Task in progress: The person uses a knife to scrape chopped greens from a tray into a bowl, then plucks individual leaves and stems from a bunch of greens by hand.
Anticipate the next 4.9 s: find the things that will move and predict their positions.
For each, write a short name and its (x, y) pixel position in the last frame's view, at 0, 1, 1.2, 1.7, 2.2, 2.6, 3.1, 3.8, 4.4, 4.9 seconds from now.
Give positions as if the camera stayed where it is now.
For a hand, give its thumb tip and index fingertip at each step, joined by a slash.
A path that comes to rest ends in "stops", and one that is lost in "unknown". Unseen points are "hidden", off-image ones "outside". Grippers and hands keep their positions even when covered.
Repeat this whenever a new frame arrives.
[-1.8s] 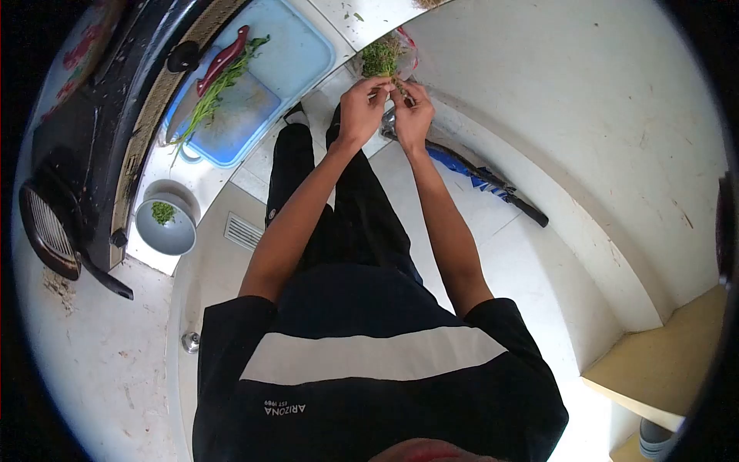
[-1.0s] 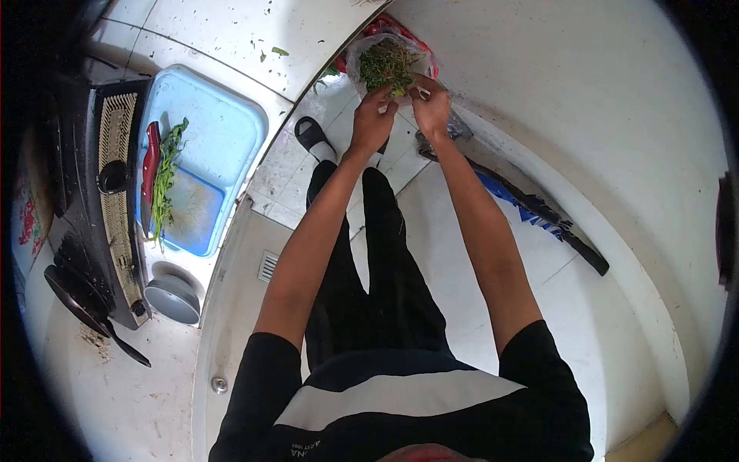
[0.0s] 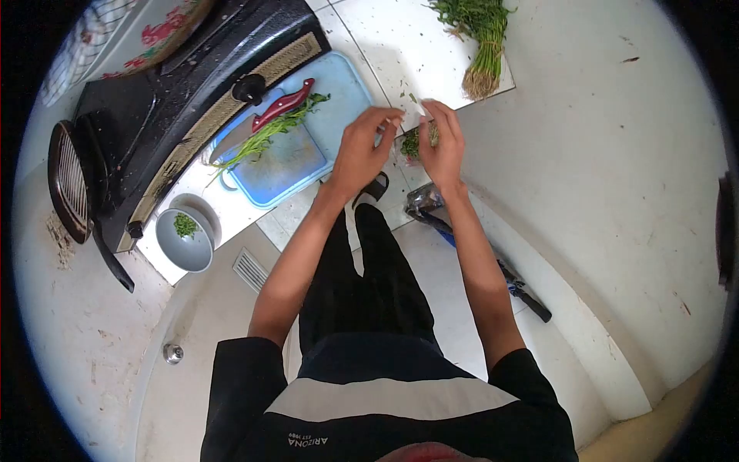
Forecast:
red-handled kitchen knife: (256, 122) (256, 122) (256, 122) (256, 122) (256, 122) (256, 122) (256, 122) (258, 124) (350, 111) (338, 104)
blue plastic tray: (300, 129) (300, 129) (300, 129) (300, 129) (300, 129) (300, 129) (300, 129) (295, 135) (294, 135) (288, 140)
left hand: (398, 123)/(402, 113) (400, 127)/(411, 116) (423, 139)/(434, 130) (434, 177)/(437, 170) (398, 176)/(400, 170) (343, 184)/(348, 174) (203, 193)/(197, 180) (220, 183)/(216, 171) (222, 175)/(217, 168) (217, 182)/(214, 169)
right hand: (426, 120)/(429, 104) (417, 131)/(415, 118) (439, 139)/(441, 128) (454, 179)/(460, 166) (433, 178)/(434, 165) (398, 138)/(389, 124) (267, 138)/(254, 122) (287, 128)/(271, 116) (378, 122)/(373, 106) (364, 115)/(361, 97)

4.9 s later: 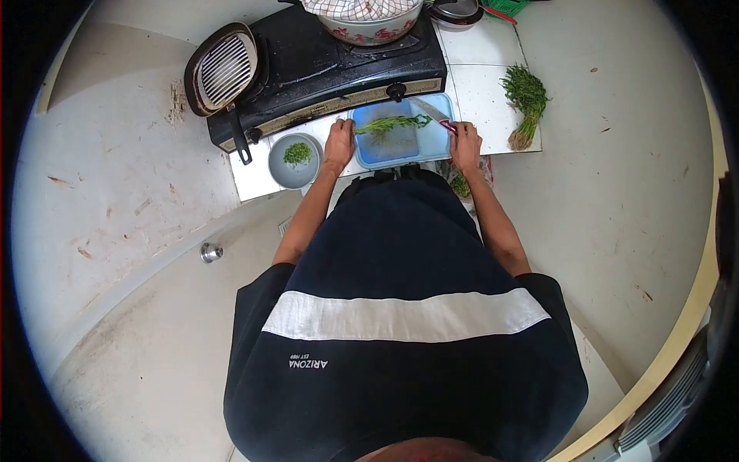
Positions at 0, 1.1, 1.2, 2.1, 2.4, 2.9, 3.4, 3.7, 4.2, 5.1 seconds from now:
single leafy green stem: hidden hidden hidden (411, 141) (434, 137) (444, 143) (448, 151) (445, 152) (451, 148) (462, 153)
left hand: (351, 133)/(353, 124) (374, 117)/(378, 106) (380, 123)/(384, 112) (403, 146)/(384, 135) (392, 143)/(385, 140) (367, 119)/(369, 113) (380, 134)/(379, 125) (374, 131)/(374, 123) (394, 149)/(394, 131) (385, 143)/(387, 132)
right hand: (452, 134)/(454, 124) (399, 119)/(394, 112) (393, 114)/(383, 113) (422, 123)/(412, 115) (433, 123)/(422, 113) (440, 125)/(428, 116) (443, 131)/(430, 121) (438, 133)/(426, 123) (448, 129)/(436, 117) (462, 135)/(453, 123)

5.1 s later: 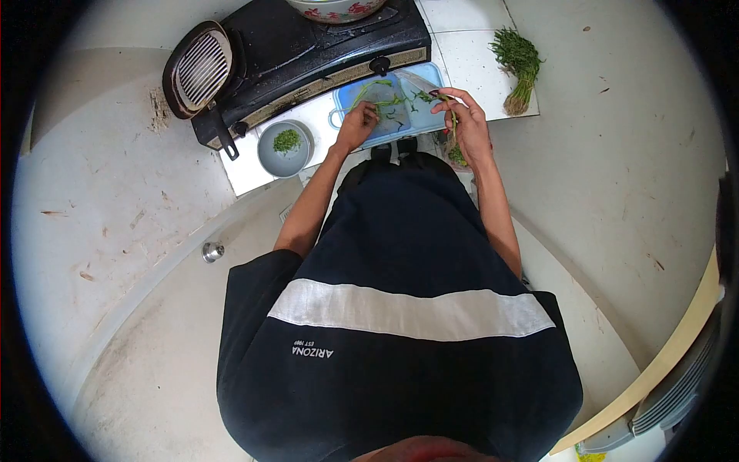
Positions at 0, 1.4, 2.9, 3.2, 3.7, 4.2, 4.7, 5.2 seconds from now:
single leafy green stem: (454, 122) (379, 104) (347, 128) (322, 117) (315, 117) (339, 123) (342, 129) (346, 131)
left hand: (374, 120)/(375, 108) (373, 96)/(368, 89) (348, 130)/(340, 109) (325, 132)/(322, 111) (308, 118)/(318, 116) (335, 129)/(343, 120) (340, 134)/(344, 127) (344, 135)/(346, 129)
right hand: (452, 103)/(441, 91) (391, 126)/(398, 116) (353, 131)/(350, 133) (378, 129)/(380, 128) (385, 131)/(392, 127) (344, 129)/(344, 122) (351, 136)/(353, 133) (350, 139)/(352, 138)

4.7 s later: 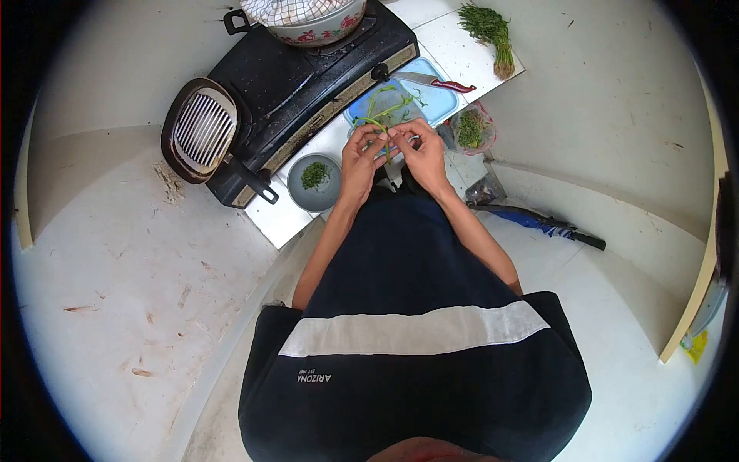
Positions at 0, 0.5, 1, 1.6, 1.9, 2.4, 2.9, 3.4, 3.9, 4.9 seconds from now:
single leafy green stem: (383, 132) (386, 134) (384, 124) (391, 106) (391, 111) (388, 117) (407, 92) (414, 99) (419, 105) (428, 102)
left hand: (384, 136)/(384, 129) (386, 137)/(384, 133) (388, 131)/(386, 126) (392, 107)/(396, 110) (393, 114)/(397, 116) (392, 122)/(392, 116) (412, 100)/(408, 92) (418, 109)/(411, 103) (420, 108)/(416, 104) (426, 107)/(424, 100)
right hand: (395, 135)/(394, 133) (393, 139)/(393, 139) (394, 129)/(393, 131) (439, 66)/(437, 64) (433, 63)/(431, 61) (428, 80)/(423, 79) (414, 94)/(406, 93) (418, 103)/(413, 102) (424, 105)/(420, 104) (431, 102)/(426, 106)

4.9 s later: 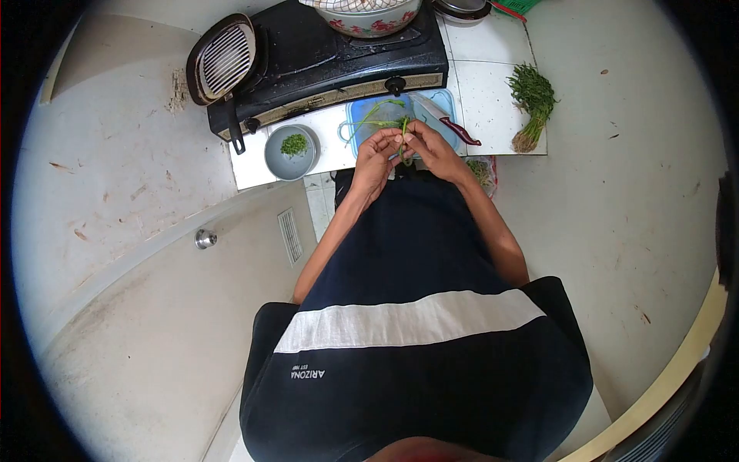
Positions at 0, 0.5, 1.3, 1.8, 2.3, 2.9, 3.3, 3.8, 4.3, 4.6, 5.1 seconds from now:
single leafy green stem: (404, 135) (387, 133) (358, 138) (385, 126) (397, 131) (390, 134) (395, 138) (393, 147) (369, 147) (360, 149) (361, 144)
left hand: (399, 139)/(402, 132) (387, 132)/(392, 127) (355, 138)/(359, 135) (383, 128)/(390, 123) (397, 144)/(398, 136) (392, 143)/(391, 137) (393, 146)/(393, 142) (393, 150)/(394, 146) (367, 145)/(369, 144) (359, 150)/(364, 148) (357, 144)/(364, 142)
right hand: (405, 137)/(402, 138) (430, 125)/(430, 125) (452, 100)/(453, 92) (407, 126)/(399, 126) (403, 128)/(401, 126) (393, 133)/(393, 132) (395, 138)/(397, 138) (404, 141)/(405, 141) (450, 104)/(449, 101) (446, 97)/(447, 95) (426, 120)/(426, 120)

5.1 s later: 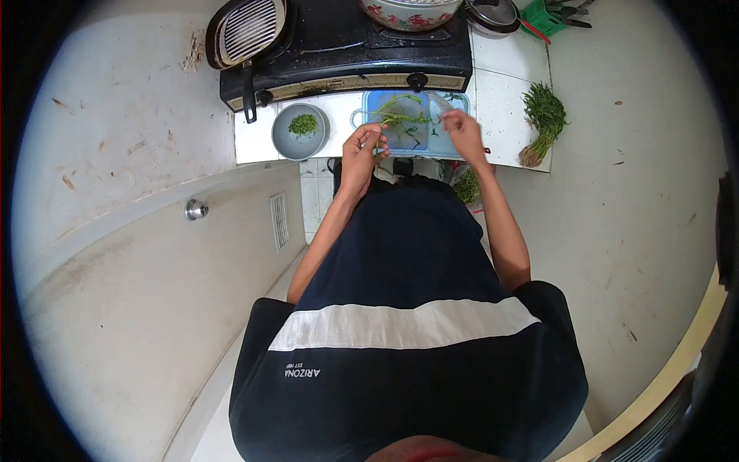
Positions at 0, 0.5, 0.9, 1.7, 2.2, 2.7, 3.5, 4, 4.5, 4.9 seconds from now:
single leafy green stem: (381, 131) (409, 122) (405, 122) (407, 124) (410, 127) (399, 128) (381, 129) (399, 118) (408, 121) (405, 128)
left hand: (377, 130)/(384, 129) (407, 125)/(411, 125) (400, 123)/(404, 123) (405, 126)/(410, 128) (408, 127)/(413, 129) (398, 125)/(401, 125) (378, 127)/(382, 126) (395, 116)/(398, 115) (407, 121)/(408, 119) (403, 128)/(405, 127)
right hand: (445, 120)/(443, 120) (421, 125)/(417, 118) (413, 124)/(411, 116) (412, 122)/(411, 120) (414, 127)/(416, 128) (427, 127)/(429, 125) (466, 102)/(467, 101) (416, 122)/(410, 119) (414, 119)/(410, 116) (411, 125)/(409, 123)

